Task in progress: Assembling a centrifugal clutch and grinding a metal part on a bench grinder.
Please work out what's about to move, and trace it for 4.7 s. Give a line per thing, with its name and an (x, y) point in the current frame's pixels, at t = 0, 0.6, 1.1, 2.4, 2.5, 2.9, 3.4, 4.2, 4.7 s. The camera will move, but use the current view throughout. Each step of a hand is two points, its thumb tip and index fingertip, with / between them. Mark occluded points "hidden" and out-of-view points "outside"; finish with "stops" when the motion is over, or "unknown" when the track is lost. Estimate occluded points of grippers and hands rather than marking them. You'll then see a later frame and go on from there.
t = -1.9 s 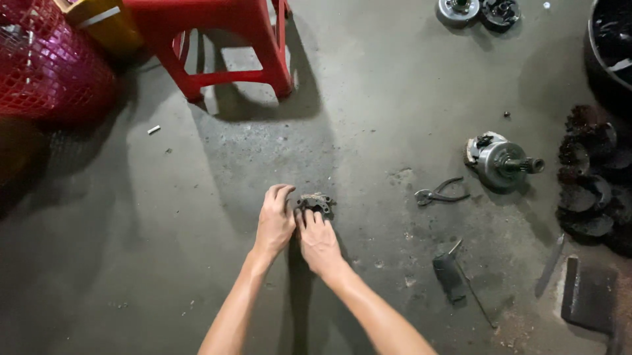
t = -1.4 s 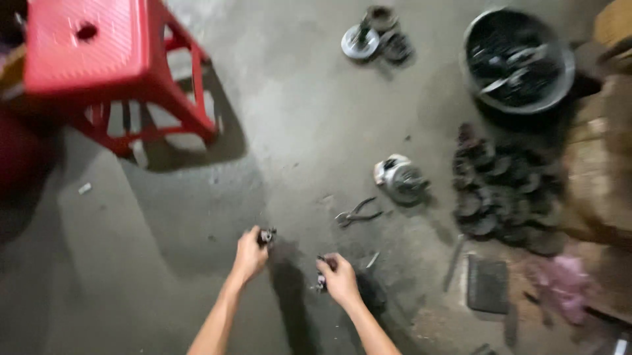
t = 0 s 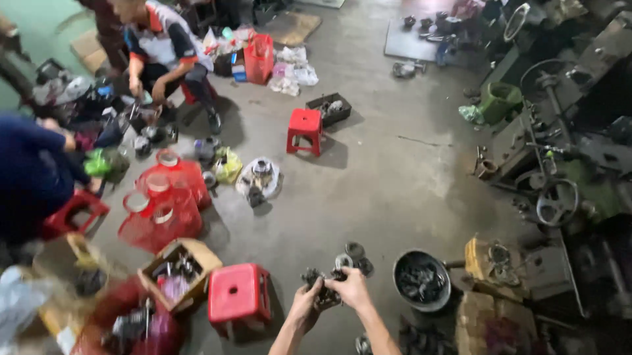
curved metal clutch shoe: (336, 275) (313, 277) (315, 269) (321, 273) (323, 265) (337, 269) (346, 261) (350, 299) outside
left hand: (318, 280)/(326, 282) (319, 280)/(324, 277) (319, 272)/(322, 267) (320, 277)/(323, 271) (327, 268)/(329, 263) (331, 270)/(333, 267) (317, 268)/(313, 267) (349, 304)/(350, 295) outside
right hand: (329, 283)/(333, 279) (326, 271)/(328, 266) (329, 279)/(328, 269) (336, 265)/(342, 265) (335, 262)/(337, 265) (338, 274)/(337, 268) (341, 262)/(344, 256) (360, 303)/(354, 290) outside

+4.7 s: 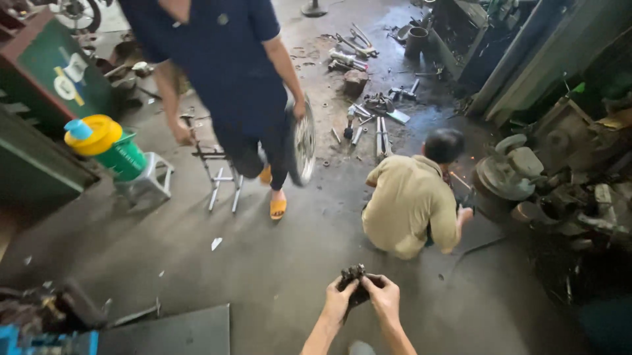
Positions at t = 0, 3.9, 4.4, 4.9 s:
curved metal clutch shoe: (354, 277) hidden hidden (262, 97)
green pedestal fan: hidden (328, 100) (317, 73) (319, 67)
right hand: (366, 281)/(364, 278) (337, 93)/(335, 96) (326, 69)/(323, 70) (324, 60)/(324, 61)

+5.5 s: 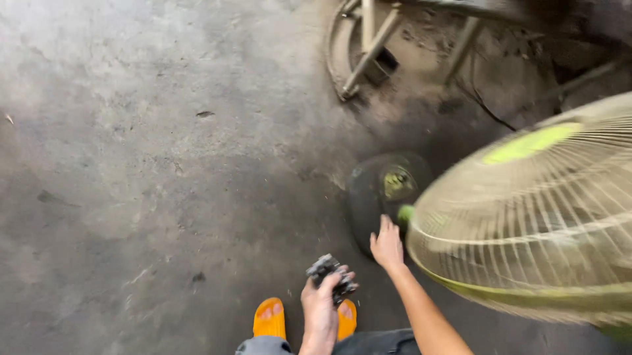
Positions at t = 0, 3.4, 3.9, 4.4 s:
curved metal clutch shoe: (332, 277) hidden hidden (290, 68)
green pedestal fan: (528, 212) hidden hidden (510, 126)

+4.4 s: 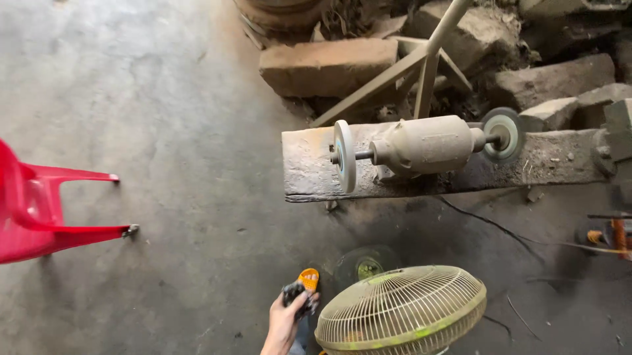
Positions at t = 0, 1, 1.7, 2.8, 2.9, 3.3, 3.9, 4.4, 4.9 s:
curved metal clutch shoe: (297, 296) (364, 293) (350, 241) (355, 222) (354, 222) (355, 223) (358, 221) (355, 220) (351, 220)
left hand: (302, 294)/(303, 287) (307, 184)/(306, 175) (342, 243)/(342, 232) (354, 224)/(355, 223) (355, 224)/(355, 222) (356, 223)/(356, 221) (359, 224)/(359, 220) (354, 221)/(355, 219) (355, 223)/(353, 220)

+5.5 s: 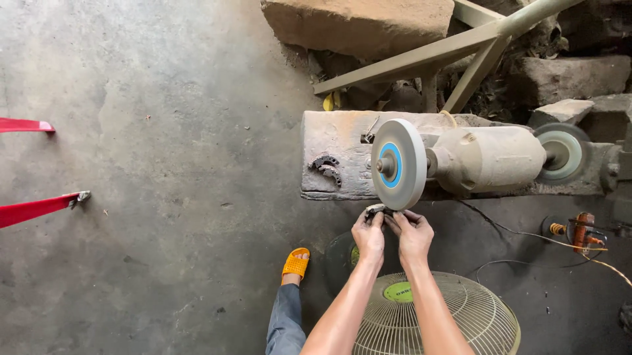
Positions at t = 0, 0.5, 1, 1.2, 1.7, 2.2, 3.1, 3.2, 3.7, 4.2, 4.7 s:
curved metal clutch shoe: (378, 210) (377, 212) (371, 227) (378, 224) (379, 204) (385, 203) (397, 205) (397, 205) (386, 201) (382, 205) (403, 272)
left hand: (382, 212)/(375, 206) (382, 211)/(376, 206) (370, 228)/(368, 209) (373, 229)/(369, 202) (371, 203)/(370, 202) (377, 202)/(376, 200) (383, 204)/(381, 202) (382, 203)/(380, 201) (376, 208)/(373, 206) (377, 213)/(373, 212) (320, 160)/(322, 144)
right hand: (396, 213)/(404, 212) (399, 212)/(406, 213) (378, 234)/(386, 221) (375, 229)/(379, 220) (383, 203)/(386, 201) (390, 203)/(395, 200) (400, 205)/(403, 204) (398, 204)/(401, 203) (390, 202)/(390, 203) (384, 203)/(383, 203) (408, 275)/(398, 258)

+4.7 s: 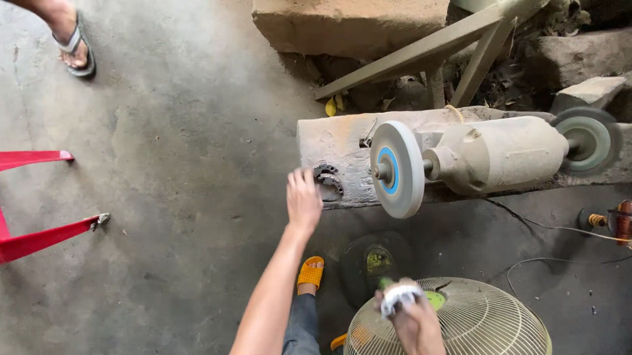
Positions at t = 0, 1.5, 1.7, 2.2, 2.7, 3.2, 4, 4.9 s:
curved metal clutch shoe: (399, 297) (423, 236) (425, 235) (428, 238) (420, 233) (423, 238) (422, 226) (434, 233)
curved metal clutch shoe: (324, 171) (384, 218) (387, 218) (395, 218) (383, 216) (389, 216) (383, 214) (394, 219)
left hand: (311, 188)/(311, 172) (384, 220)/(384, 219) (386, 220)/(386, 218) (393, 221)/(393, 217) (384, 220)/(378, 212) (390, 220)/(388, 213) (385, 221)/(379, 213) (394, 222)/(389, 214)
right hand: (404, 300)/(394, 282) (401, 227)/(405, 223) (403, 226)/(408, 224) (405, 226)/(412, 224) (401, 224)/(407, 222) (403, 227)/(409, 224) (400, 222)/(408, 220) (410, 223)/(418, 224)

